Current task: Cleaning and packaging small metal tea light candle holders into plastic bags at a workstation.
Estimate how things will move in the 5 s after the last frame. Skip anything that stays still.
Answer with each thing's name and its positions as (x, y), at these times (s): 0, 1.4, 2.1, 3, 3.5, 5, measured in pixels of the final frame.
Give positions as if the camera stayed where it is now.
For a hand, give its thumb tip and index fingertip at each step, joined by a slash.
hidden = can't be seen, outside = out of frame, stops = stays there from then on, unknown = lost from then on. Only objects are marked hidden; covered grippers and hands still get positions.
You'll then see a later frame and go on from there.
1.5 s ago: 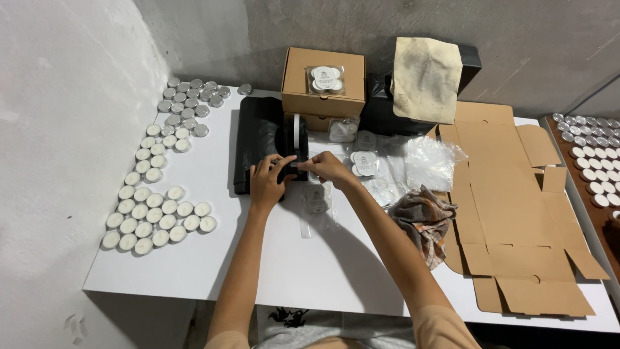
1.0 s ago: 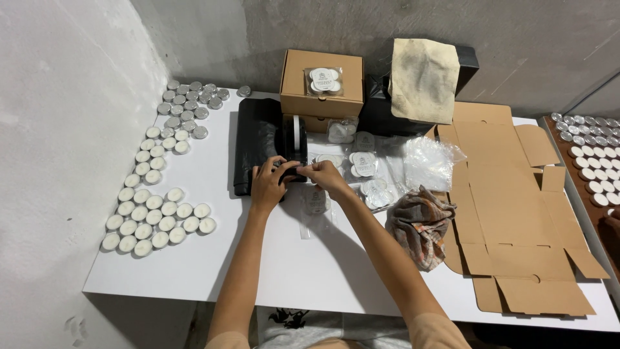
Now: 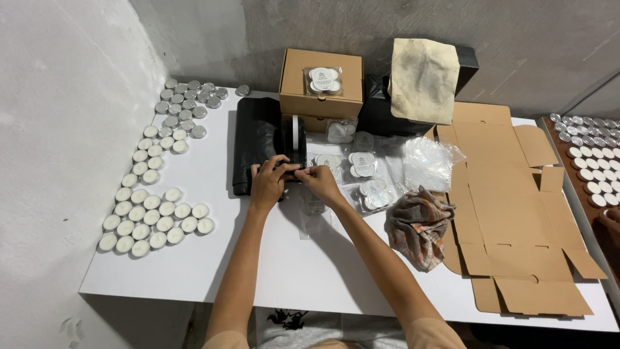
clear packet of tea lights with label: (314, 203) (314, 203) (317, 204) (333, 228) (331, 223) (336, 220)
left hand: (283, 170)/(295, 168) (316, 253)/(317, 239) (310, 220)/(312, 223) (320, 201)/(322, 202) (326, 204)/(321, 189) (325, 197)/(320, 180)
right hand: (294, 171)/(296, 177) (343, 236)/(341, 212) (342, 232)/(351, 221) (363, 206)/(379, 181) (354, 195)/(363, 172) (358, 198)/(370, 172)

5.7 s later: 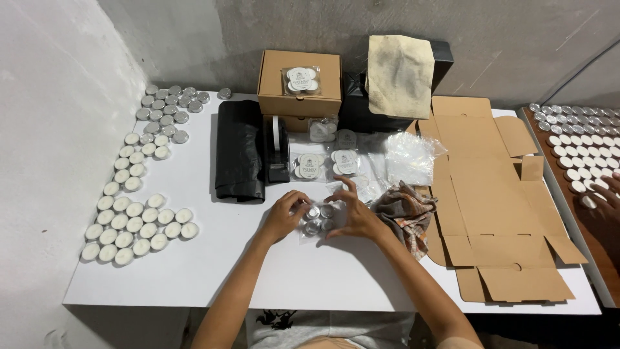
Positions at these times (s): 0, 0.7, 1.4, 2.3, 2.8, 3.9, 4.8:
left hand: (309, 206)/(310, 205) (308, 215)/(311, 215) (314, 227)/(312, 213) stops
right hand: (325, 238)/(335, 197) (325, 231)/(330, 220) (326, 226)/(332, 211) (330, 214)/(328, 208) (322, 211)/(331, 193) (325, 211)/(330, 193) (326, 230)/(325, 216)

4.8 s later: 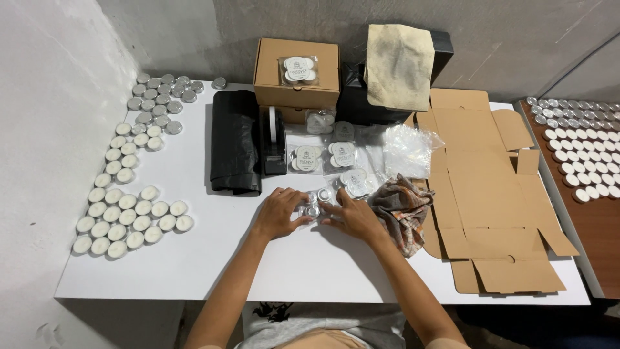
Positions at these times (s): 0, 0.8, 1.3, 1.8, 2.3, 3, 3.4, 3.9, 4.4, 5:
clear packet of tea lights with label: (318, 204) (314, 205) (316, 218) (315, 221) (316, 206) (316, 199) (314, 188) (314, 169) (306, 155) (308, 154)
left hand: (312, 220)/(307, 202) (311, 210)/(308, 191) (312, 218)/(311, 199) (310, 223)/(310, 210) (304, 214)/(296, 205) (298, 198)/(290, 199) (297, 196)/(294, 185) (286, 188)/(279, 188) stops
right hand: (323, 222)/(322, 208) (328, 207)/(327, 191) (326, 221)/(325, 204) (326, 221)/(325, 210) (322, 226)/(319, 201) (323, 217)/(322, 179) (317, 205)/(323, 166) (319, 187)/(323, 149) (309, 171)/(306, 154) (322, 177)/(318, 159)

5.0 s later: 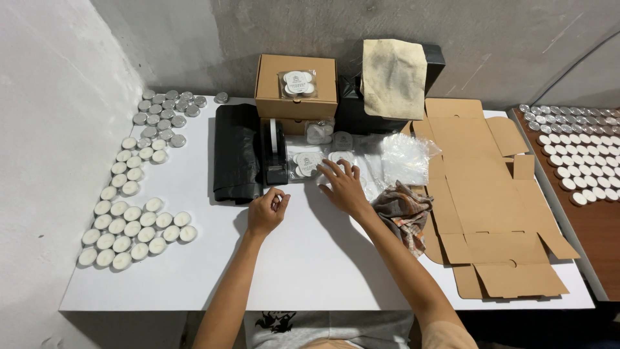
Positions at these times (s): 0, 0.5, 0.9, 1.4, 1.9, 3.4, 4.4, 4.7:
empty clear plastic bag: hidden hidden hidden (395, 167) (392, 163) (328, 202) (312, 208) (311, 211)
left hand: (288, 196)/(282, 201) (292, 199)/(286, 203) (291, 199)/(285, 203) (291, 199)/(285, 203) (291, 199)/(285, 202) (292, 192)/(299, 186) (304, 220)/(295, 218) (302, 211)/(289, 217)
right hand: (323, 186)/(318, 169) (380, 224)/(385, 200) (378, 179)/(381, 172) (378, 175)/(380, 173) (377, 167)/(381, 168) (356, 207)/(352, 210) (326, 234)/(322, 229) (328, 227)/(322, 224)

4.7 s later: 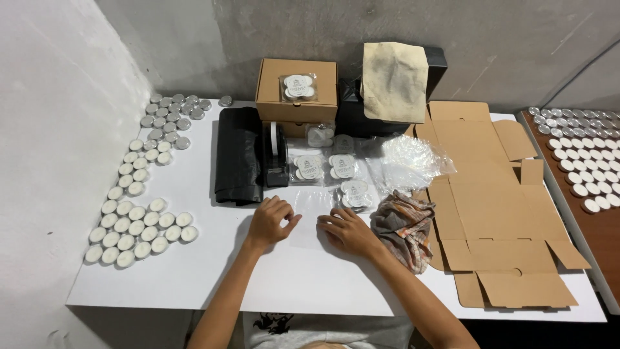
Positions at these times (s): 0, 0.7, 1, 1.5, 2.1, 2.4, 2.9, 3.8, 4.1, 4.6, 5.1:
white tea light in metal cup: (190, 234) (190, 234) (191, 228) (203, 219) (341, 213) (378, 205) (383, 207) (377, 208) (379, 209) (377, 207) (374, 202)
brown patterned rag: (403, 228) (403, 228) (403, 228) (403, 228) (396, 225) (400, 234) (394, 238) (391, 239) stops
left hand: (300, 215)/(287, 220) (191, 224)/(186, 213) (198, 240)/(196, 212) (213, 229)/(206, 214) (342, 226)/(345, 206) (380, 214)/(379, 195) (384, 216)/(384, 198) (381, 216)/(380, 202) (383, 216)/(381, 203) (380, 214)/(377, 201) (375, 207)/(373, 195)
right hand: (326, 231)/(320, 228) (326, 231)/(319, 226) (326, 232)/(318, 227) (327, 231)/(318, 226) (397, 211)/(399, 189) (399, 206)/(393, 196) (396, 203)/(401, 183) (390, 206)/(384, 208) (390, 204)/(384, 207) (389, 203)/(383, 204) (380, 211)/(377, 210)

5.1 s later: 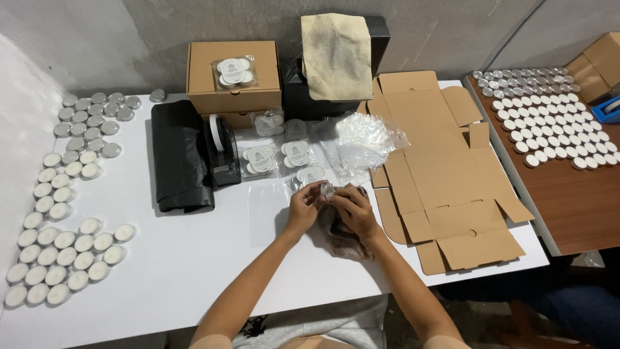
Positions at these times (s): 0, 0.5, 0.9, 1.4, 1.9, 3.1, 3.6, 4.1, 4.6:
right hand: (333, 199)/(330, 198) (338, 189)/(333, 189) (343, 185)/(336, 186) (343, 186)/(337, 186) (335, 193)/(332, 193) (341, 191)/(340, 191) (343, 191)/(337, 189) (335, 198)/(334, 198) (335, 204)/(332, 206)

